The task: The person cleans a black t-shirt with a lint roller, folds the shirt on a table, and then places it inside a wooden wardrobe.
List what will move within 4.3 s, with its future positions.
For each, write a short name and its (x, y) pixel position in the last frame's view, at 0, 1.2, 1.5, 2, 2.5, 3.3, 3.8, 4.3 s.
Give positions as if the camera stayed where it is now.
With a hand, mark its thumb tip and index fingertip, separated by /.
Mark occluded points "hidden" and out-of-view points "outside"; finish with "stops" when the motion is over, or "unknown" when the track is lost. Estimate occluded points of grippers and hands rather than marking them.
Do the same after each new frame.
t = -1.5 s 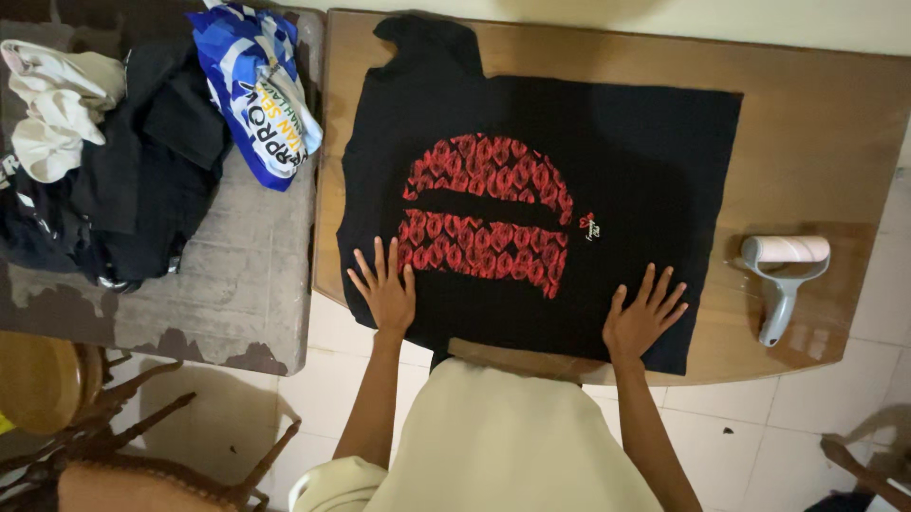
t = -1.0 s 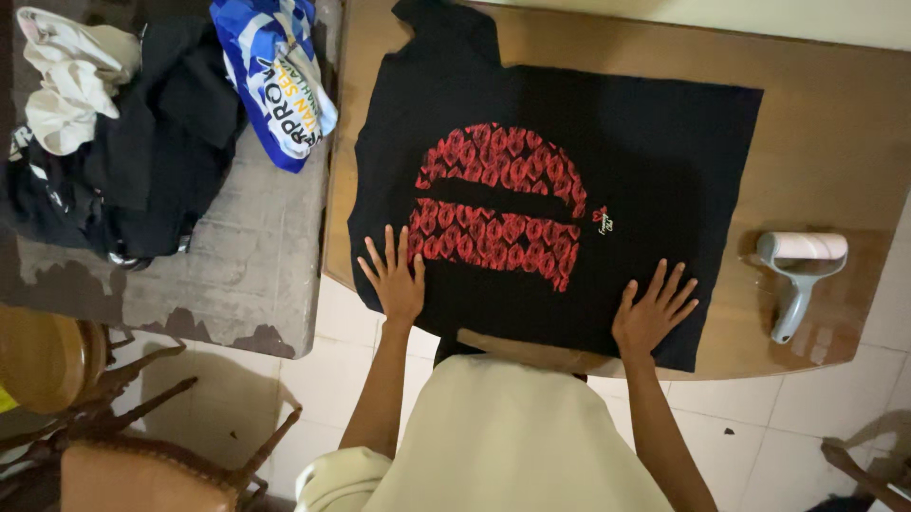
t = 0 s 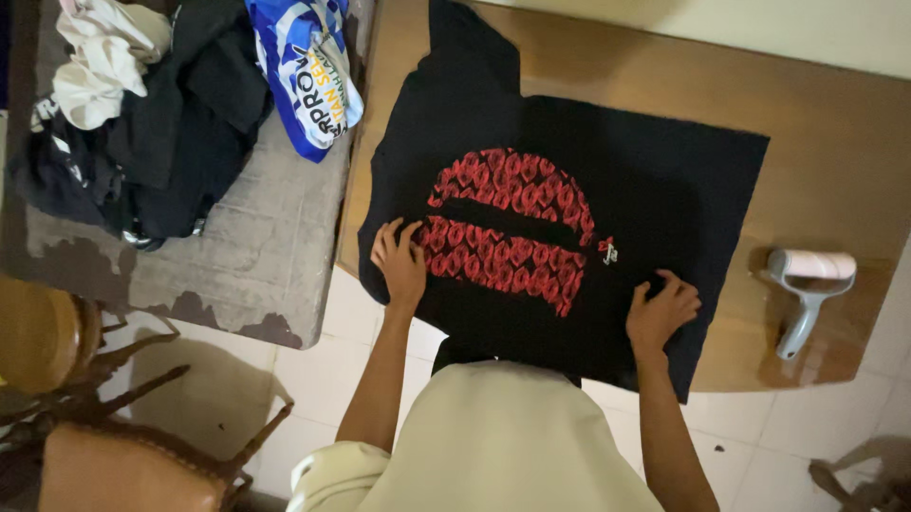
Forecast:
left hand: (415, 246)/(416, 225) (414, 187)/(405, 156) (412, 186)/(403, 156) (412, 185)/(403, 155) (413, 186)/(405, 156) (414, 186)/(408, 157) (402, 218)/(397, 190) (435, 258)/(427, 233)
right hand: (646, 285)/(662, 273) (491, 51)/(506, 52) (501, 34)/(512, 28) (530, 34)/(535, 7) (464, 51)/(474, 13) (643, 237)/(672, 214) (657, 259)/(687, 240) (622, 274)/(644, 247)

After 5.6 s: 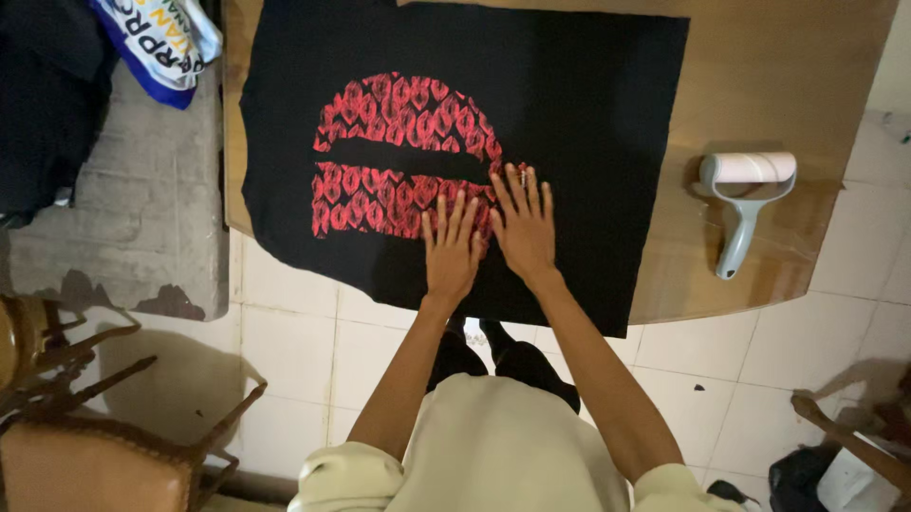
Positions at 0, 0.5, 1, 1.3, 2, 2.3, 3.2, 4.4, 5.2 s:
black t-shirt with red print: (455, 166) (457, 166) (458, 165) (458, 162) (460, 166) (460, 166) (457, 167) (464, 191) (465, 203)
left hand: (480, 232)/(476, 200) (407, 254)/(387, 228) (334, 262)/(301, 239) (324, 255)/(302, 224) (312, 131)/(301, 93) (350, 38)/(351, 3) outside (310, 142)/(322, 127) (317, 187)/(320, 175)
right hand: (490, 212)/(496, 172) (552, 268)/(575, 236) (587, 282)/(616, 258) (587, 268)/(604, 259) (556, 189)/(557, 182) (618, 75)/(627, 65) (654, 46)/(665, 48) (658, 130)/(650, 131) (648, 157)/(655, 156)

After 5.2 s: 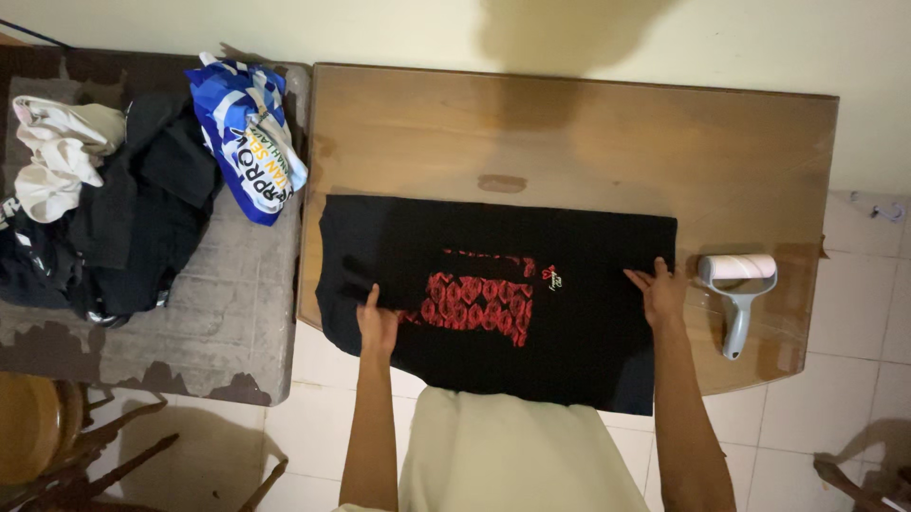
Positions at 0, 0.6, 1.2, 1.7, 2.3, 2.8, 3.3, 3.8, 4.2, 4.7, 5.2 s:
left hand: (377, 287)/(377, 274) (345, 311)/(319, 304) (346, 203)/(334, 202) (357, 213)/(355, 188) (457, 245)/(457, 214) (463, 242)/(460, 212) (352, 291)/(326, 276) (357, 300)/(341, 267) (366, 272)/(363, 247) (351, 238)/(343, 232) (355, 236)/(345, 229)
right hand: (657, 257)/(662, 253) (627, 271)/(638, 262) (424, 240)/(430, 228) (428, 235)/(432, 214) (538, 241)/(558, 212) (604, 233)/(640, 210) (474, 260)/(473, 245) (365, 312)/(372, 285) (400, 281)/(411, 263) (425, 259)/(442, 250) (390, 259)/(407, 231)

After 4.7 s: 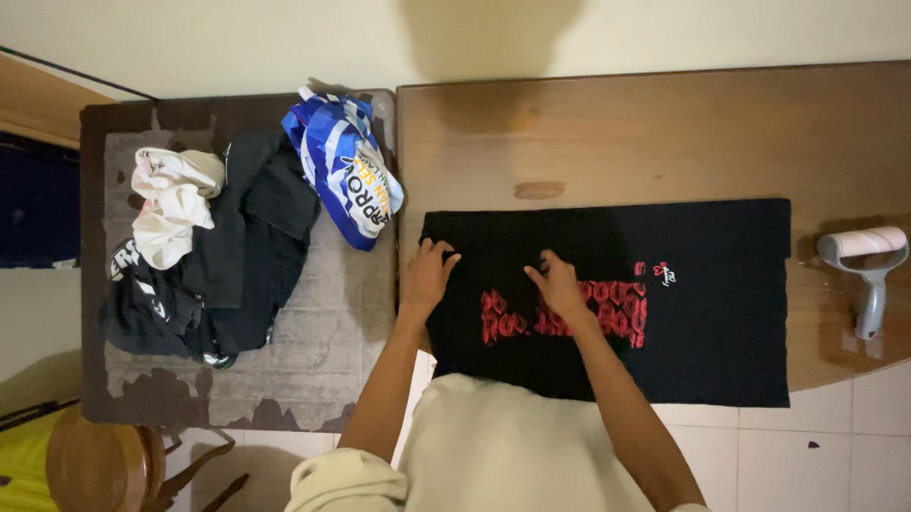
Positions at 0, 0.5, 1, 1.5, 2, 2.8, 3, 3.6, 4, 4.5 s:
black t-shirt with red print: (609, 299) (608, 298) (609, 297) (610, 294) (619, 239) (621, 233) (617, 234) (620, 239) (625, 235) (620, 211)
left hand: (458, 255)/(448, 249) (457, 252)/(445, 247) (470, 257)/(465, 229) (516, 257)/(510, 227) (525, 201)/(520, 171) (490, 306)/(473, 286) (477, 336)/(450, 324) (481, 369)/(474, 355) (463, 309)/(465, 296) (453, 244)/(454, 228)
right hand: (527, 268)/(542, 257) (502, 272)/(518, 241) (539, 273)/(560, 240) (655, 248)/(688, 225) (665, 192)/(697, 166) (737, 295)/(775, 278) (754, 317)/(797, 304) (772, 317)/(782, 313) (801, 300)/(798, 295) (782, 255)/(781, 253)

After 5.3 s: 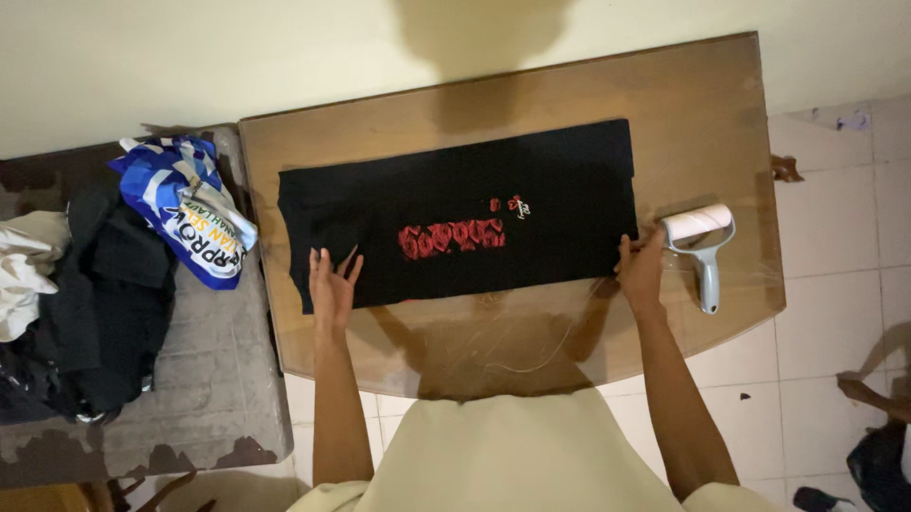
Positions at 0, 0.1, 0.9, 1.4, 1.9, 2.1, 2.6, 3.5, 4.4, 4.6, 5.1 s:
left hand: (325, 255)/(317, 243) (331, 259)/(324, 247) (419, 267)/(413, 260) (420, 262)/(415, 256) (341, 280)/(325, 269) (317, 278)/(298, 251) (314, 239)/(311, 231) (320, 280)/(310, 275) (348, 286)/(348, 267) (396, 270)/(396, 252) (403, 255)/(402, 251)
right hand: (624, 238)/(644, 228) (624, 241)/(638, 237) (617, 240)/(626, 226) (620, 233)/(631, 225) (580, 246)/(587, 241) (486, 246)/(488, 240) (349, 232)/(340, 213) (377, 186)/(382, 169) (517, 263)/(520, 244) (585, 249)/(591, 230) (615, 233)/(623, 228)

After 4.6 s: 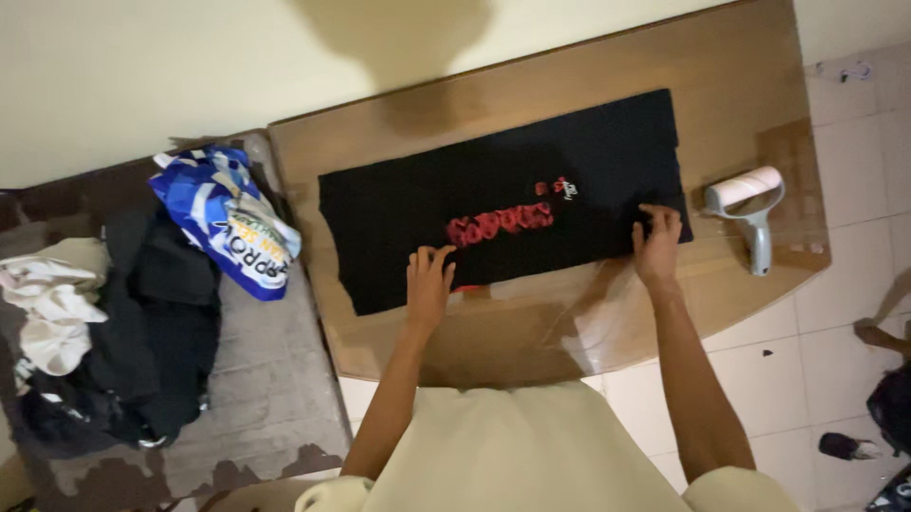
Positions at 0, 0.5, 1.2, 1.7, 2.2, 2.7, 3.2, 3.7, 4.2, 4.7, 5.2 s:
left hand: (453, 266)/(452, 247) (458, 249)/(456, 245) (441, 245)/(437, 234) (369, 242)/(352, 231) (359, 238)/(349, 224) (364, 301)/(348, 284) (355, 303)/(342, 299) (366, 291)/(354, 291) (372, 290)/(358, 270) (466, 256)/(456, 231) (418, 272)/(391, 256)
right hand: (638, 226)/(644, 206) (661, 207)/(669, 201) (658, 202)/(674, 185) (431, 192)/(431, 176) (400, 187)/(409, 168) (415, 197)/(416, 176) (418, 268)/(419, 230) (417, 268)/(420, 229) (459, 263)/(457, 229) (645, 209)/(654, 187) (626, 217)/(654, 189)

